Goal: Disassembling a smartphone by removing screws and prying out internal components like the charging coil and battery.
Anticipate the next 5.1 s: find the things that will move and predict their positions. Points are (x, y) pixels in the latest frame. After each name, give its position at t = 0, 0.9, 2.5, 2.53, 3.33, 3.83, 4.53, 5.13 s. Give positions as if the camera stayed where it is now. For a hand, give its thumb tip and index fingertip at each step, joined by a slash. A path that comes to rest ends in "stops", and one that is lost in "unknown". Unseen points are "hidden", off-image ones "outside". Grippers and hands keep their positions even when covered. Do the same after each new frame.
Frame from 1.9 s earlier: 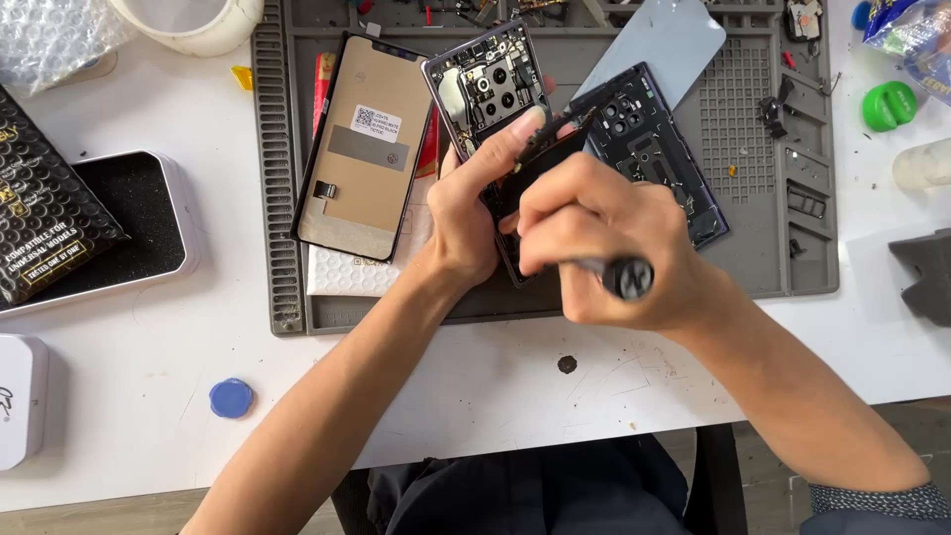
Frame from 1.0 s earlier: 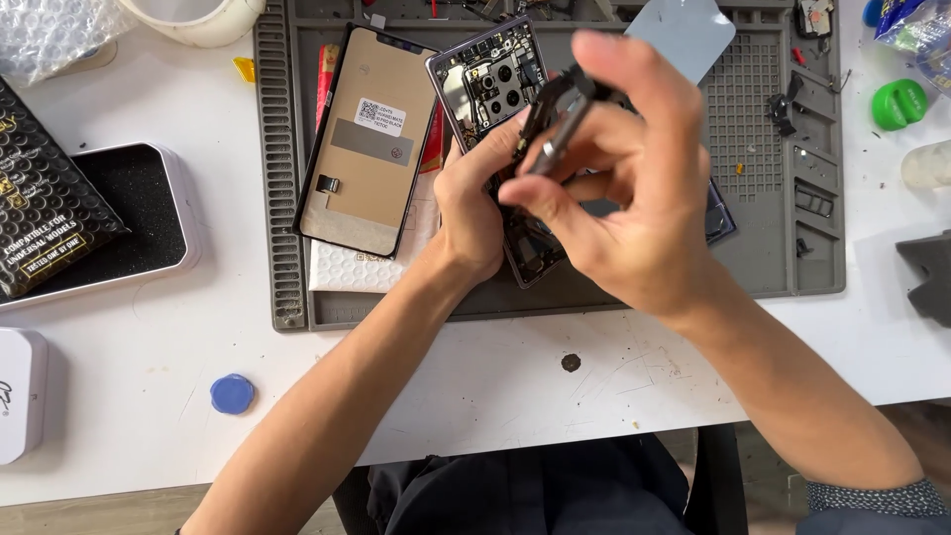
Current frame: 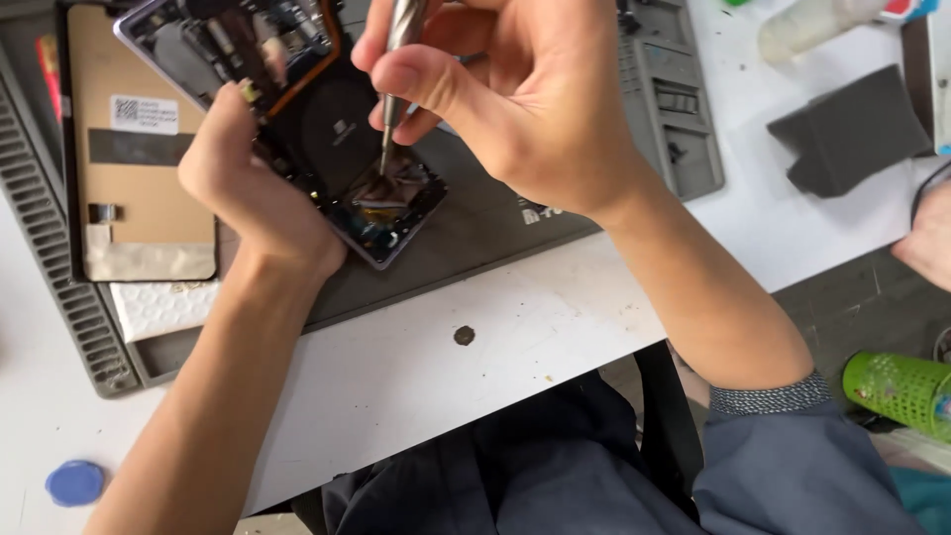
opened smartphone body: (297, 111) (309, 117) (323, 122) (326, 123) (324, 128) stops
black wireless charging coil cover: (319, 104) (319, 71) (334, 113) (333, 114) (341, 104) (336, 103) (384, 106) (416, 135)
silver precision screwdriver with black cap: (401, 45) (359, 86) (439, 49) (438, 50) (437, 146) (443, 146) (447, 151) (439, 169)
left hand: (250, 82)/(290, 70) (280, 86)/(330, 33) (361, 108)/(370, 81) (358, 124)/(365, 88) (342, 111)/(343, 28) (336, 110)/(346, 44) (366, 118)/(341, 32) (364, 110)/(341, 40)
right hand: (376, 60)/(389, 46) (340, 144)/outside (370, 91)/outside (369, 94)/outside (387, 188)/(388, 117) (396, 190)/(392, 113) (412, 191)/(424, 124) (405, 187)/(410, 138)

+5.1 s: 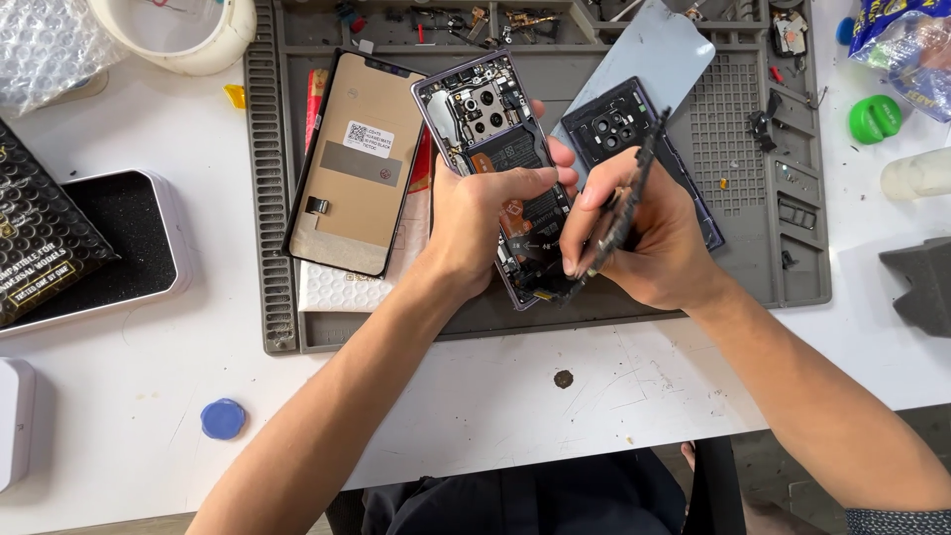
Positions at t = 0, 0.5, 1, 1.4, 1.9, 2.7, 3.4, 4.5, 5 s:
opened smartphone body: (502, 178) (501, 179) (501, 175) (503, 173) (504, 180) (503, 182) (500, 189) (507, 189) (512, 196)
black wireless charging coil cover: (621, 211) (621, 229) (644, 202) (618, 135) (634, 83) (676, 152) (649, 182) stops
silver precision screwdriver with black cap: (606, 235) (601, 247) (613, 235) hidden hidden hidden (735, 27) hidden hidden
left hand: (551, 175)/(539, 116) (550, 174)/(544, 118) (546, 169)/(545, 116) (543, 165)/(542, 111) (532, 153)/(549, 119) (511, 148)/(543, 113) (509, 153)/(544, 125) (521, 147)/(552, 108) (524, 138)/(563, 107)
right hand: (579, 245)/(597, 208) (581, 248)/(597, 221) (595, 245)/(609, 198) (606, 201)/(629, 146) (634, 137)/(631, 104) (691, 203)/(684, 150) (685, 41)/outside unknown

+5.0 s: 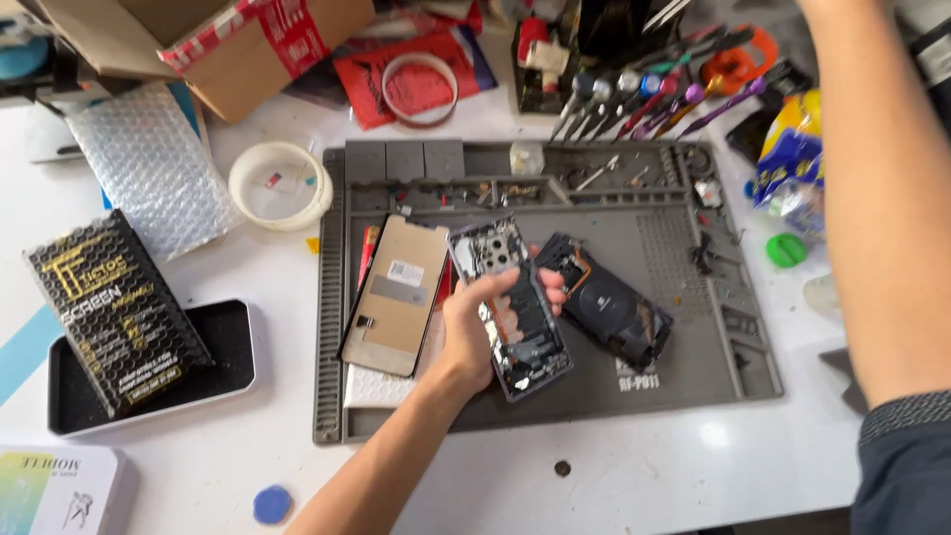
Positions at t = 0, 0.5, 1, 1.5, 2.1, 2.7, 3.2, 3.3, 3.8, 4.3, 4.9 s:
opened smartphone body: (508, 306) (509, 299) (503, 299) (513, 295) (512, 304) (527, 310) stops
silver precision screwdriver with black cap: hidden hidden (547, 358) (559, 454) (554, 482) (525, 525) outside outside (494, 503) (519, 472) (551, 431)
left hand: (514, 266)/(543, 242) (484, 244)/(543, 237) (475, 242)/(540, 247) (455, 241)/(551, 247) (445, 237)/(561, 251) (462, 238)/(570, 254) stops

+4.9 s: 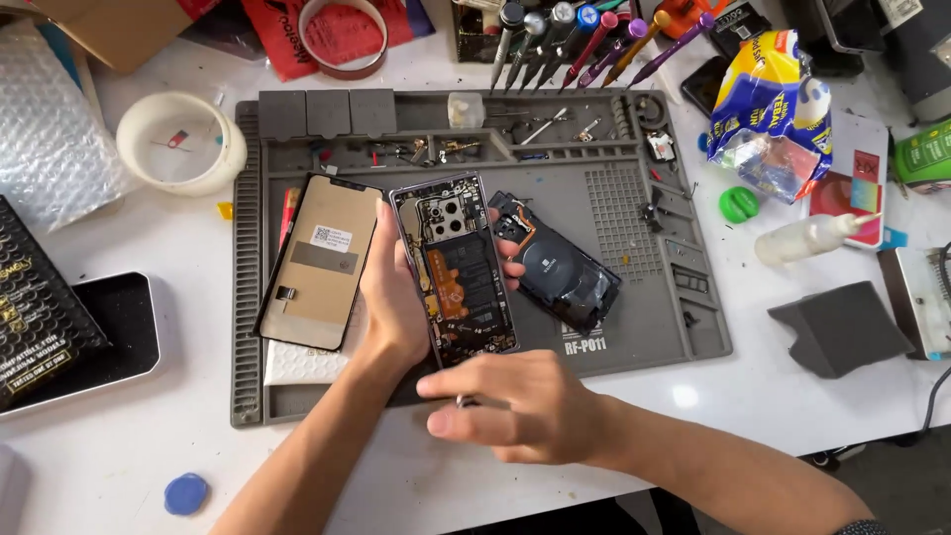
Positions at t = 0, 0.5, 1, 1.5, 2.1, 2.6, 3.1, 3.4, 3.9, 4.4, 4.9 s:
opened smartphone body: (456, 273) (446, 266) (443, 266) (441, 267) (446, 265) (447, 267) (432, 264) (433, 263) stops
silver precision screwdriver with black cap: (468, 403) (678, 224) (543, 353) (715, 512) (633, 523) outside (479, 347) (505, 337) (454, 374) (473, 451) (490, 367)
left hand: (381, 199)/(500, 213) (367, 194)/(491, 209) (362, 194)/(485, 209) (360, 196)/(483, 223) (364, 198)/(488, 214) (373, 205)/(481, 224) (367, 211)/(459, 217) (372, 213)/(457, 227) (372, 216)/(459, 227) (374, 216)/(460, 214) (381, 213)/(468, 220)
right hand: (474, 404)/(440, 413) (645, 249)/(652, 202) (552, 343)/(522, 342) (534, 380)/(537, 368) outside (469, 394)/(463, 398) (447, 335)/(446, 339) (452, 339)/(447, 335) (470, 342)/(445, 337) (495, 422)/(455, 361) (468, 347)/(458, 341)

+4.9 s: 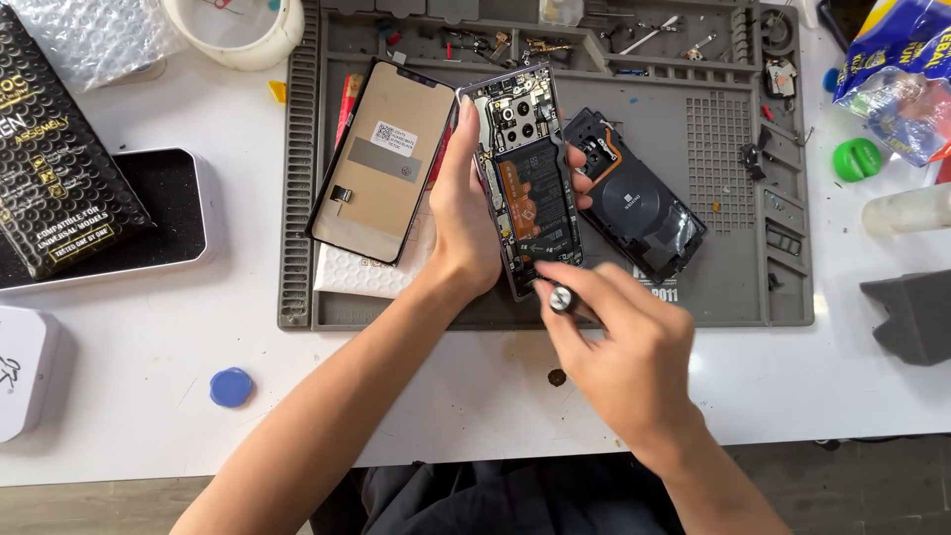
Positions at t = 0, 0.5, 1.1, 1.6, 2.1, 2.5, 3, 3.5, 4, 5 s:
silver precision screwdriver with black cap: (568, 302) (552, 291) (545, 304) (607, 268) (628, 347) (624, 307) (642, 281) (573, 266) (578, 266) (614, 246)
left hand: (468, 108)/(562, 132) (465, 109)/(561, 135) (470, 111)/(551, 141) (470, 108)/(556, 140) (473, 108)/(564, 133) (462, 103)/(555, 121) (471, 104)/(566, 127) (466, 115)/(558, 118) (467, 131)/(544, 122) (460, 114)/(543, 122)
right hand: (543, 277)/(535, 269) (520, 264)/(519, 264) (534, 264)/(523, 262) (583, 247)/(572, 246) (610, 334)/(590, 309) (626, 297)/(610, 268) (611, 273)/(638, 282) (527, 269)/(531, 269) (524, 270)/(530, 261) (593, 254)/(585, 239)

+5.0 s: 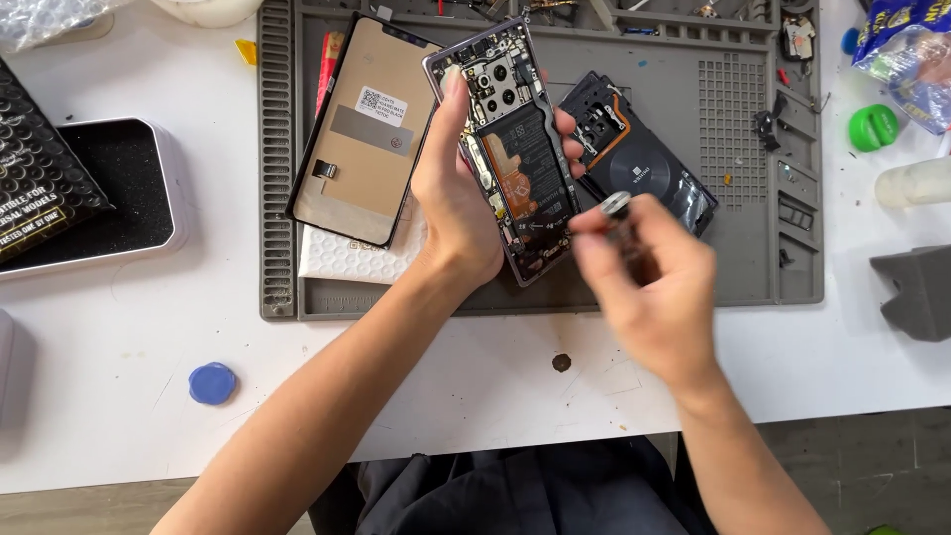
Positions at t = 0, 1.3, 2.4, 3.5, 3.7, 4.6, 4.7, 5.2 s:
opened smartphone body: (507, 152) (509, 148) (513, 149) (505, 145) (510, 142) (501, 128) (500, 128) (510, 143)
silver precision screwdriver with black cap: (624, 226) (564, 295) (584, 163) (542, 143) (524, 134) (507, 136) (507, 135) (539, 116)
left hand: (456, 79)/(548, 88) (459, 79)/(550, 91) (462, 72)/(552, 89) (470, 81)/(510, 81) (478, 69)/(496, 113) (485, 67)/(516, 151) (481, 67)/(487, 147) (474, 75)/(515, 106)
right hand: (601, 236)/(592, 219) (575, 237)/(516, 252) (571, 184)/(661, 55) (514, 177)/(569, 36) (493, 195)/(540, 20) (523, 186)/(486, 31) (525, 186)/(488, 31) (528, 151)/(575, 4)

